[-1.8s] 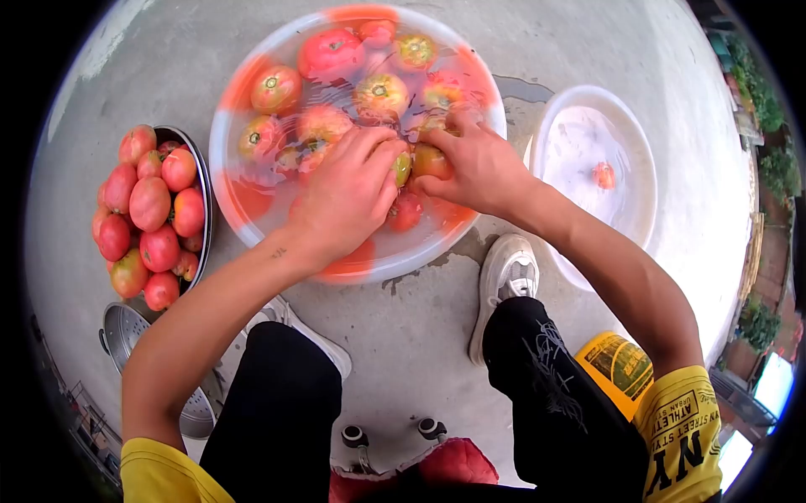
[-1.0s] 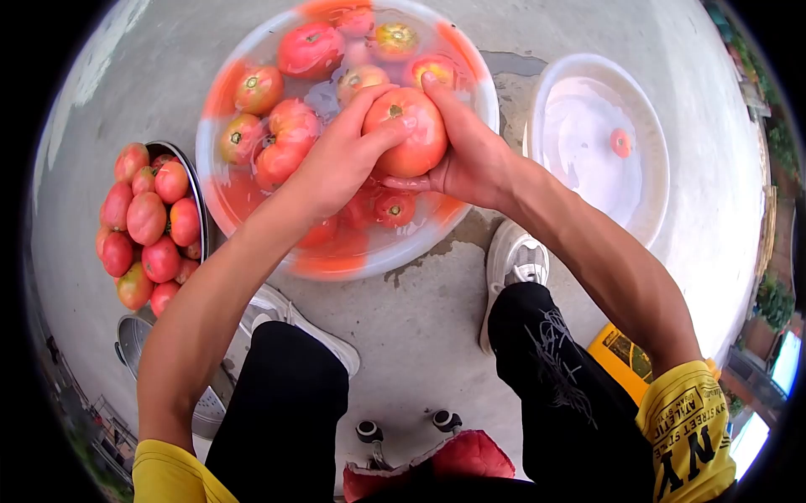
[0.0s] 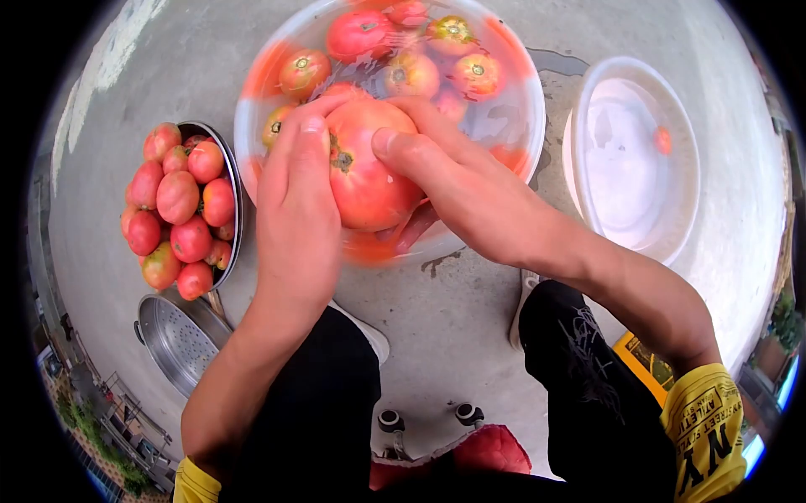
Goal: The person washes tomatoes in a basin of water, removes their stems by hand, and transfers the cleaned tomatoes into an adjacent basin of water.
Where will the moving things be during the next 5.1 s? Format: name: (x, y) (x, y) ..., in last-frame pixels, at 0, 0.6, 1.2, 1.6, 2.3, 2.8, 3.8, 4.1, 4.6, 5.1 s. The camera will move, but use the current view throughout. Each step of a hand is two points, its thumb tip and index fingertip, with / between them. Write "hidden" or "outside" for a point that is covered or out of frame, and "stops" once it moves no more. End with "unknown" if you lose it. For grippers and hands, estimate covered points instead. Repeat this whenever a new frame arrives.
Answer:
large green-topped tomato with cracked stem end: (371, 165) (356, 170) (369, 159) (368, 160) (384, 153) (384, 167) (405, 191) (415, 185) (409, 174) (389, 179)
left hand: (308, 120)/(358, 105) (311, 130)/(366, 145) (309, 103)/(386, 106) (317, 97)/(393, 107) (385, 127)/(389, 106) (344, 151)/(357, 115) (362, 150)/(389, 143) (378, 142)/(408, 152) (366, 138)/(397, 133) (376, 167)/(376, 125)
right hand: (372, 148)/(384, 119) (338, 146)/(370, 125) (378, 99)/(369, 127) (370, 108)/(363, 102) (401, 110)/(380, 84) (357, 146)/(357, 106) (389, 146)/(379, 162) (406, 152)/(392, 158) (390, 170)/(400, 136) (399, 165)/(388, 146)

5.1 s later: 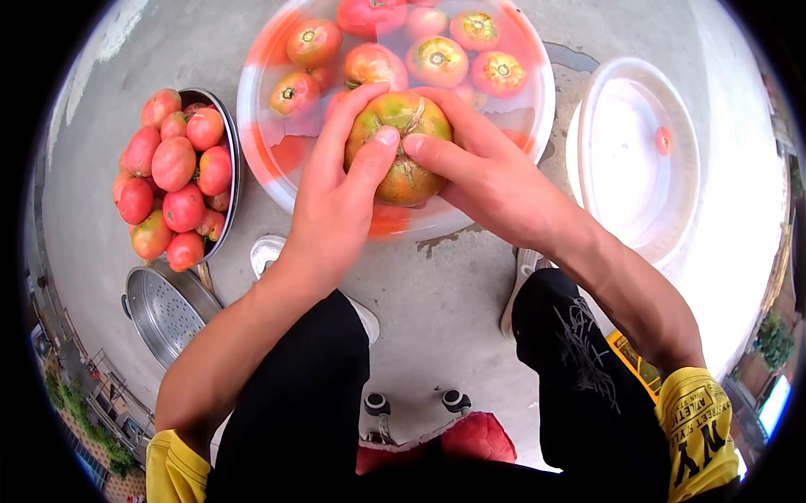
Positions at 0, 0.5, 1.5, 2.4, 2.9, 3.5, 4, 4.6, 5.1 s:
large green-topped tomato with cracked stem end: (399, 148) (389, 134) (360, 137) (433, 116) (458, 84) (442, 88) (442, 84) (452, 60) (446, 74)
left hand: (388, 134)/(389, 94) (317, 89)/(365, 81) (302, 76)/(348, 81) (422, 69)/(434, 77) (442, 54)/(442, 49) (426, 57)/(423, 54) (440, 81)/(431, 52) (421, 8)/(438, 54) (448, 40)/(433, 46)
right hand: (413, 132)/(399, 117) (363, 149)/(379, 86) (345, 143)/(357, 93) (437, 51)/(411, 75) (460, 56)/(451, 54) (434, 68)/(439, 64) (441, 50)/(448, 62) (456, 32)/(446, 52) (456, 56)/(460, 65)

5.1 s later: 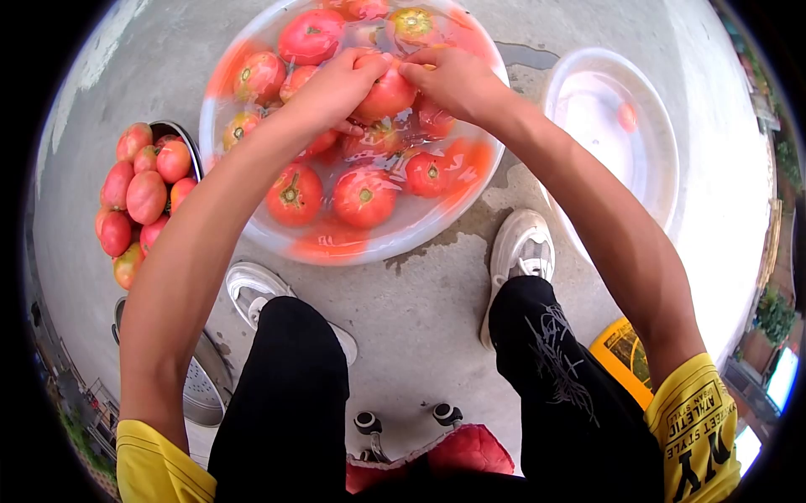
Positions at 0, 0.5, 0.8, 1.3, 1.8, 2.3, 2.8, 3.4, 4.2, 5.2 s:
large green-topped tomato with cracked stem end: (383, 88) (395, 60) (449, 7) (617, 102) (603, 143) (634, 185) stops
red tomato with yellow-green shoulder: (374, 138) (374, 138) (374, 138) (397, 103) (395, 110) (377, 106) (375, 110) (359, 99) (364, 115) (355, 124)
left hand: (390, 53)/(381, 60) (419, 39)/(409, 41) (457, 32)/outside (386, 120)/(386, 76) (393, 124)/(389, 83) (378, 78)/(388, 84) (342, 82)/(369, 96) (325, 65)/(349, 62) (324, 79)/(350, 82) (322, 81)/(351, 92)
right hand: (401, 68)/(409, 76) (434, 39)/(429, 50) outside/(391, 5) (625, 91)/(612, 86) (605, 140)/(611, 143) (478, 111)/(475, 97) (350, 112)/(365, 93) (366, 61)/(354, 81) (362, 105)/(358, 77) (348, 129)/(354, 102)

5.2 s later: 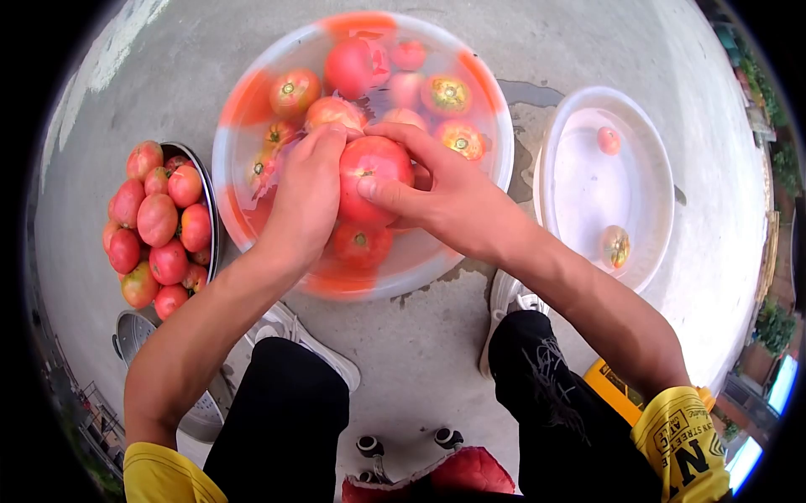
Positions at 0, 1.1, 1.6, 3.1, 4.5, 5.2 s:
red tomato with yellow-green shoulder: (374, 180) (394, 177) (407, 181) (380, 200) (348, 202) (365, 169)
left hand: (340, 130)/(367, 141) (367, 137)/(391, 147) (368, 142)/(395, 139) (343, 156)/(387, 165) (334, 145)/(371, 148) (368, 158)/(369, 118)
right hand: (367, 184)/(369, 151) (398, 119)/(372, 128) (395, 143)/(398, 139) (357, 205)/(345, 154) (336, 209)/(316, 167) (371, 133)/(352, 151)

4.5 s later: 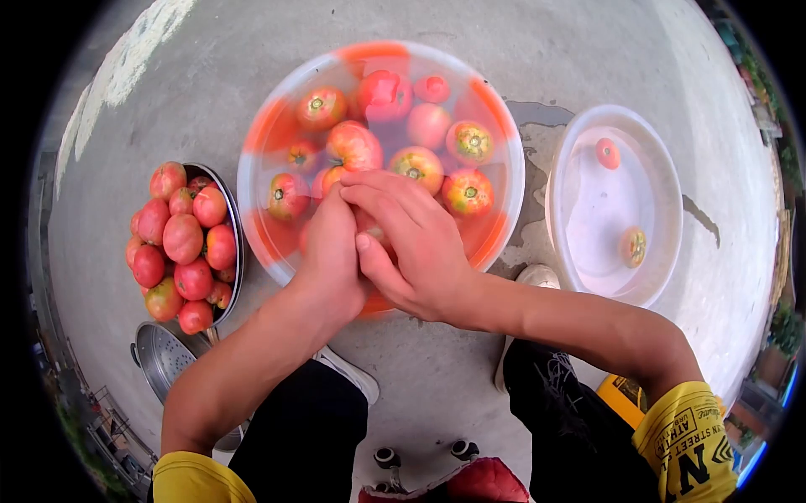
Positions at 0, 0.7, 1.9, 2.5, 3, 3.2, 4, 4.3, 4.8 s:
red tomato with yellow-green shoulder: (371, 231) (384, 201) (408, 211) (400, 204) (400, 199) (406, 189) (418, 205) (407, 202) (429, 176)
left hand: (356, 177)/(391, 180) (389, 194)/(389, 154) (411, 198)/(406, 180) (401, 172)/(396, 170) (391, 154)/(396, 168) (401, 148)/(418, 166) (402, 179)/(394, 193) (395, 179)/(387, 199) (373, 213)/(363, 204)
right hand: (361, 238)/(342, 201) (391, 168)/(373, 183) (412, 171)/(394, 170) (407, 158)/(404, 150) (405, 175)/(410, 163) (401, 204)/(412, 163) (397, 238)/(396, 174) (401, 239)/(402, 170) (417, 222)/(420, 152)

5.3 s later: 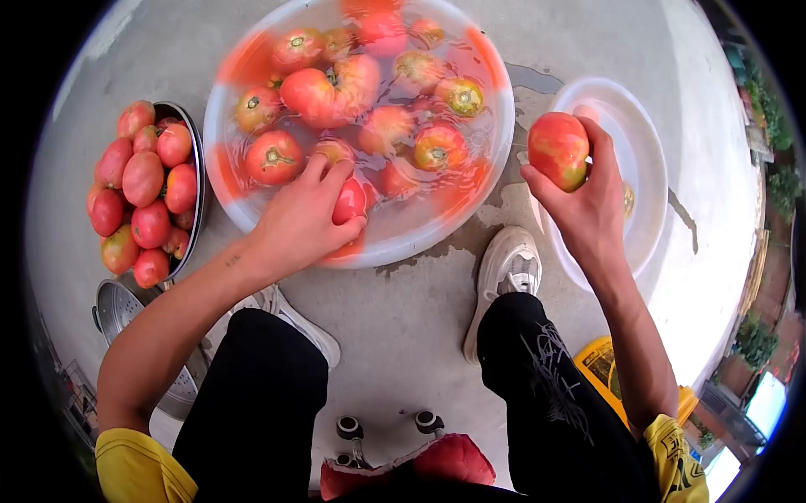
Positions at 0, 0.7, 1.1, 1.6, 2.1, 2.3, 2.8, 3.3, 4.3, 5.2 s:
red tomato with yellow-green shoulder: (558, 151) (590, 194) (572, 218) stops
small deep-red tomato: (346, 201) (359, 189) (355, 170) (374, 170) (376, 170) (379, 171) (370, 168) (364, 167) (354, 160) (359, 180)
left hand: (352, 222)/(344, 168) (371, 216)/(351, 159) (320, 157)/(338, 149) (346, 147)/(368, 155) (339, 141)/(355, 153) (346, 150)/(360, 170) (345, 149)/(351, 167) (341, 155)/(342, 163) (339, 146)/(347, 151) (347, 145)/(363, 155)
right hand: (527, 171)/(573, 120) (584, 179)/(602, 156) (378, 209)/(381, 155) (345, 195)/(362, 143) (354, 203)/(363, 160) (354, 200)/(372, 163) (363, 201)/(367, 170) (360, 193)/(358, 158) (385, 133)/(378, 122) (346, 189)/(356, 160)

